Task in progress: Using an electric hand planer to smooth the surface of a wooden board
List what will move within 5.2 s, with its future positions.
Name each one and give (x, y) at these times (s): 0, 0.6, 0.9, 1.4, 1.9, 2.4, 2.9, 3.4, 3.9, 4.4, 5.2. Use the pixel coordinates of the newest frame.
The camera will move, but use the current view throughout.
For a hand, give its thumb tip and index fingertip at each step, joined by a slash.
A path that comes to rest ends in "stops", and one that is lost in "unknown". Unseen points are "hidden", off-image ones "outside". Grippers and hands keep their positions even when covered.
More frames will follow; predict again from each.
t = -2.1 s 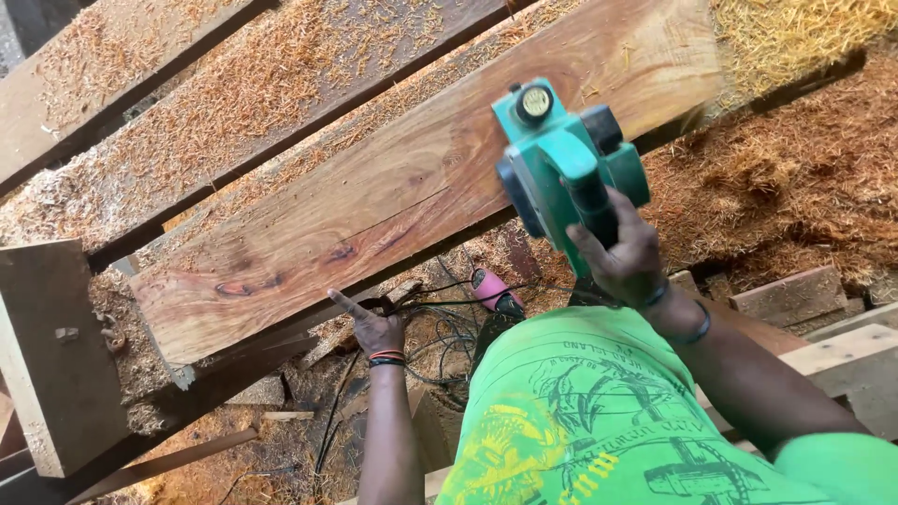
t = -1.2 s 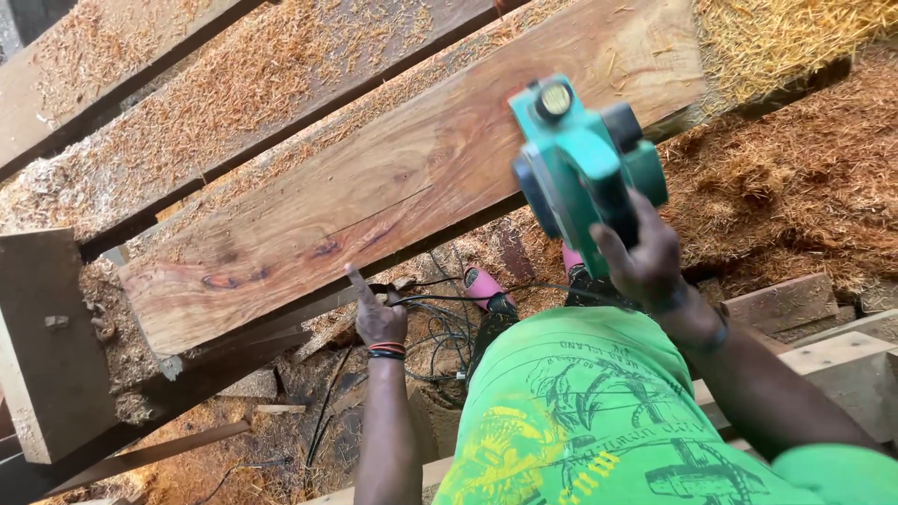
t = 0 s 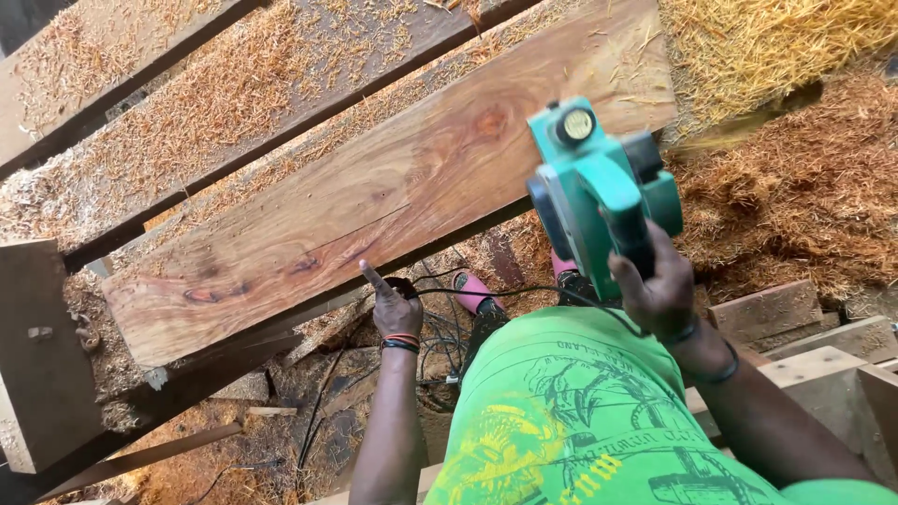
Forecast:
teal corded electric hand planer: (602, 189) (546, 49) (559, 66) (622, 163) (576, 20) (657, 164) (618, 32) (644, 57) (648, 130) (462, 227) (387, 190)
left hand: (400, 294)/(363, 268) (400, 286)/(362, 268) (402, 285)/(363, 269) (406, 289)/(366, 270) (401, 278)/(359, 265) (409, 286)/(358, 274) (412, 295)/(367, 283) (436, 332)/(438, 321) (305, 402)/(314, 390) (186, 416)/(198, 410) (223, 333)/(192, 338)
right hand: (618, 260)/(620, 229) (537, 74)/(554, 36) (558, 100)/(572, 57) (628, 225)/(650, 191) (562, 28)/outside (665, 232)/(685, 198) (615, 75)/(632, 33) (646, 108)/(665, 70) (675, 211)/(689, 174) (495, 283)/(497, 251) (396, 227)/(408, 205)

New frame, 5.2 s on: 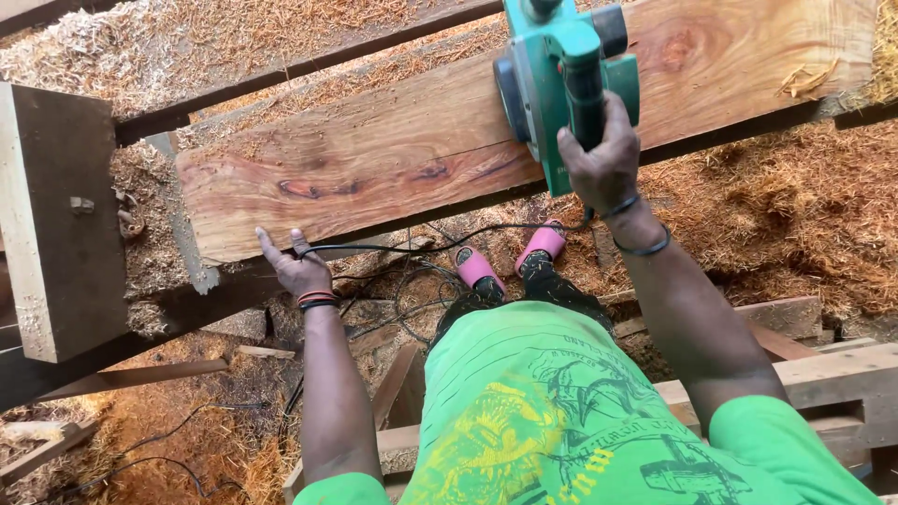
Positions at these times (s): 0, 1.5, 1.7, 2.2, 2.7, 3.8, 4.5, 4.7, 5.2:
teal corded electric hand planer: (565, 84) (488, 135) (489, 186) (456, 127) (432, 152) (495, 71) (554, 192) (543, 141) (549, 118)
right hand: (562, 129)/(581, 107) (482, 200)/(499, 166) (484, 256)/(501, 224) (448, 191)/(465, 157) (425, 219)/(442, 179) (489, 122)/(512, 85) (548, 256)/(571, 225) (531, 196)/(557, 162) (539, 175)/(562, 137)

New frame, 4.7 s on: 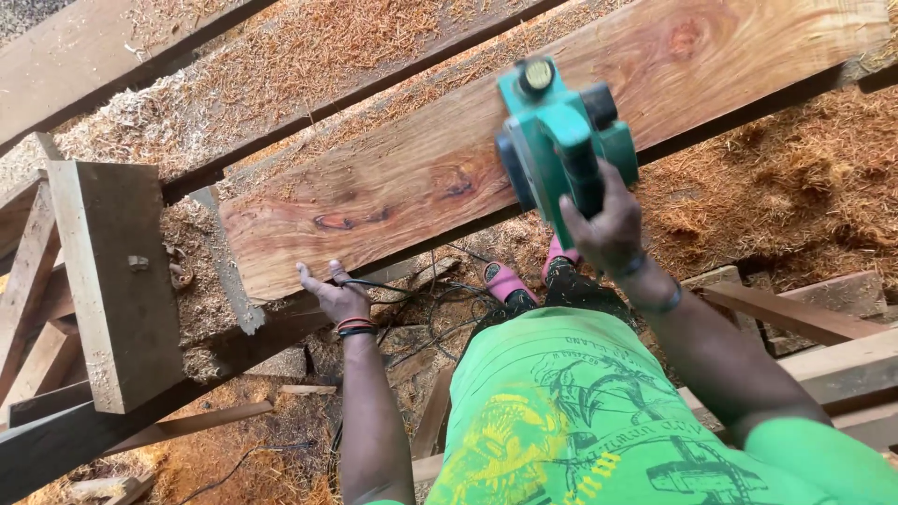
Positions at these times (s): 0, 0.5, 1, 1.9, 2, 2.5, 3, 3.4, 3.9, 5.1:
teal corded electric hand planer: (564, 146) (567, 123) (563, 102) (579, 94) (570, 67) (572, 78) (608, 157) (567, 56) (639, 191) (624, 126)
left hand: (328, 256)/(300, 259) (332, 261)/(302, 263) (328, 259)/(298, 262) (332, 266)/(297, 269) (332, 266)/(287, 289) (358, 255)/(371, 242) (355, 260)/(373, 259) (344, 252)/(371, 252) (350, 270)/(370, 267) (348, 273)/(364, 272)
right hand: (560, 199)/(581, 163) (565, 178)/(582, 139) (560, 150)/(579, 110) (579, 146)/(594, 111) (567, 106)/(585, 70) (573, 120)/(589, 87) (611, 216)/(631, 185) (569, 88)/(586, 47) (647, 253)/(665, 224) (625, 182)/(647, 147)

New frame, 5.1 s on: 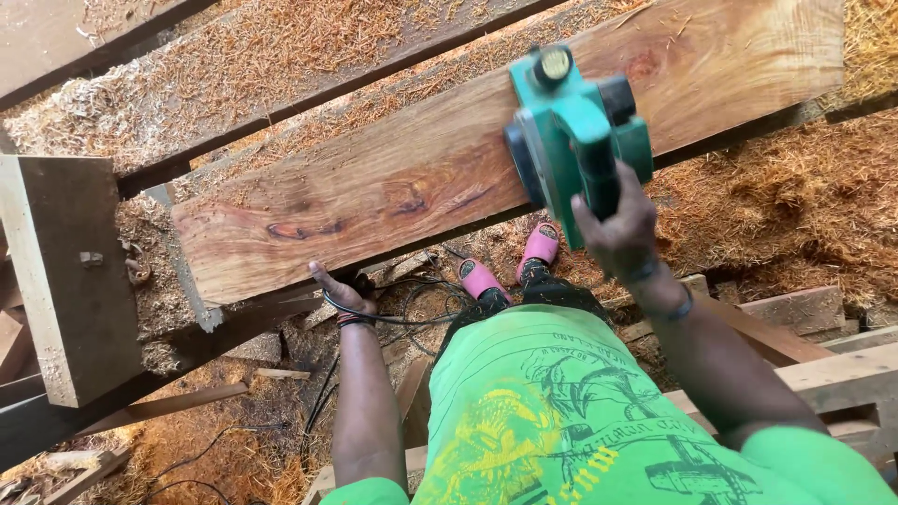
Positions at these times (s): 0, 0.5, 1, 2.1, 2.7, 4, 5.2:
teal corded electric hand planer: (577, 140) (569, 97) (593, 143) (568, 72) (585, 105) (573, 14) (584, 6)
left hand: (309, 266)/(330, 263) (306, 255)/(326, 254) (307, 263)/(328, 261) (301, 262)/(313, 246) (304, 255)/(320, 257) (300, 263)/(315, 255) (300, 266)/(300, 257)
right hand: (576, 197)/(598, 163) (565, 145)/(586, 103) (594, 203)/(619, 170) (563, 114)/(581, 70) (583, 163)/(607, 122) (566, 48)/outside (577, 31)/outside

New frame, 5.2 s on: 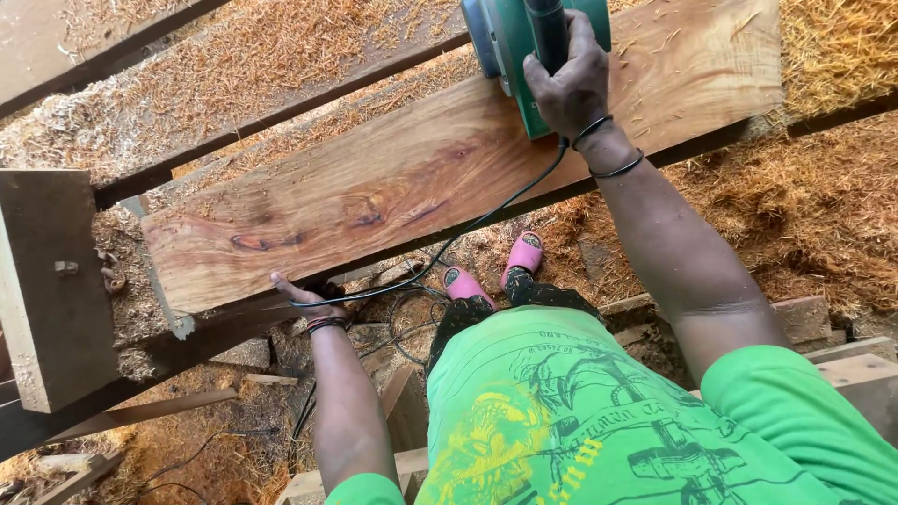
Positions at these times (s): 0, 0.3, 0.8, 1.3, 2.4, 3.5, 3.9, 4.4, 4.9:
teal corded electric hand planer: (535, 31) (555, 70) (589, 127) (577, 72) (566, 84) (505, 163) (481, 180) (452, 147) (438, 186)
left hand: (273, 279)/(278, 269) (270, 278)/(275, 272) (271, 276)/(292, 274) (273, 274)/(290, 277) (273, 272)/(292, 274) (291, 275)/(308, 268) (295, 275)/(318, 266) (294, 269)/(321, 260) (302, 270)/(323, 261)
right hand: (529, 54)/(546, 23) (553, 117)/(571, 80) (590, 189)/(611, 158) (576, 122)/(593, 87) (572, 134)/(586, 97) (511, 222)/(522, 192) (486, 236)/(499, 201) (457, 195)/(464, 155) (438, 239)/(454, 202)

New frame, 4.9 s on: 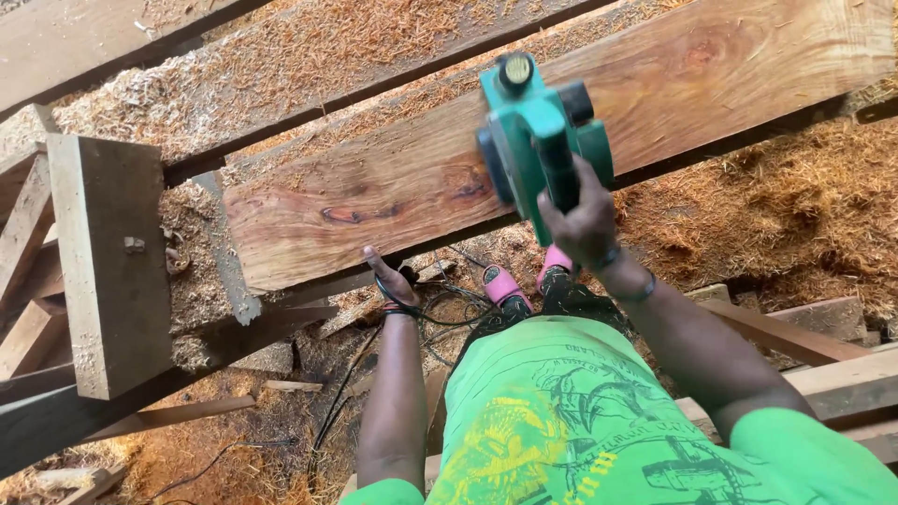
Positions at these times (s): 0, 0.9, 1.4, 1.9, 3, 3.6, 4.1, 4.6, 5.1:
teal corded electric hand planer: (543, 140) (545, 128) (572, 157) (555, 84) (550, 54) (592, 126) (590, 86) (613, 133) (596, 70)
left hand: (360, 249)/(374, 245) (359, 245)/(380, 243) (356, 246)/(379, 243) (357, 249)/(377, 243) (355, 249)/(356, 244) (353, 253)/(368, 246) (346, 250)/(358, 246) (347, 255)/(359, 252) (353, 248)/(344, 246)
right hand: (540, 196)/(558, 157) (543, 178)/(561, 141) (574, 215)/(588, 180) (553, 125)/(571, 85) (549, 87)/(566, 45) (590, 175)/(612, 139) (587, 134)/(608, 89) (611, 186)/(635, 148) (593, 107)/(609, 68)

